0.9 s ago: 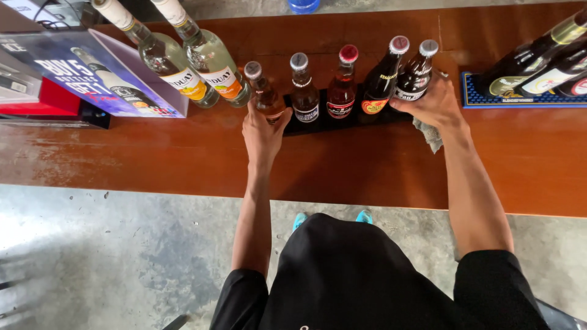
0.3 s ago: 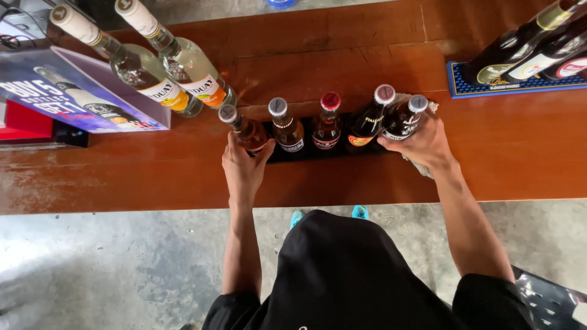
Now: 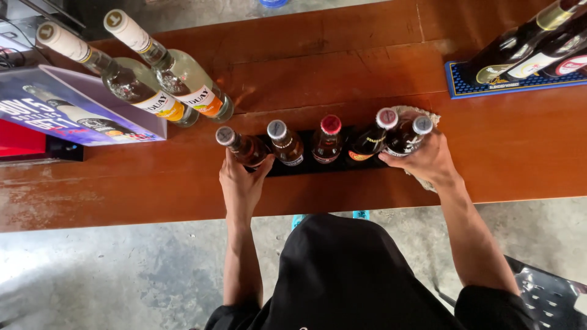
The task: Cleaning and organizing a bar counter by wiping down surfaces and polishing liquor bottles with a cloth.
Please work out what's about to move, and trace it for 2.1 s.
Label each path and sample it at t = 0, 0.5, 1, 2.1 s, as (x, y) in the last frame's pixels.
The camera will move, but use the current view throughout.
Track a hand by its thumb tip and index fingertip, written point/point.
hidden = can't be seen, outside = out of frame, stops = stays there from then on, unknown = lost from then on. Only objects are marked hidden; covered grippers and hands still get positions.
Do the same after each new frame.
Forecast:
grey cleaning cloth: (425, 174) (452, 141) (388, 80) (319, 84)
left hand: (271, 156)/(249, 145) (270, 156)/(246, 146) (283, 173)/(241, 169) (294, 100)/(306, 92)
right hand: (382, 155)/(398, 117) (440, 134)/(440, 112) (399, 97)/(401, 92) (329, 114)/(305, 94)

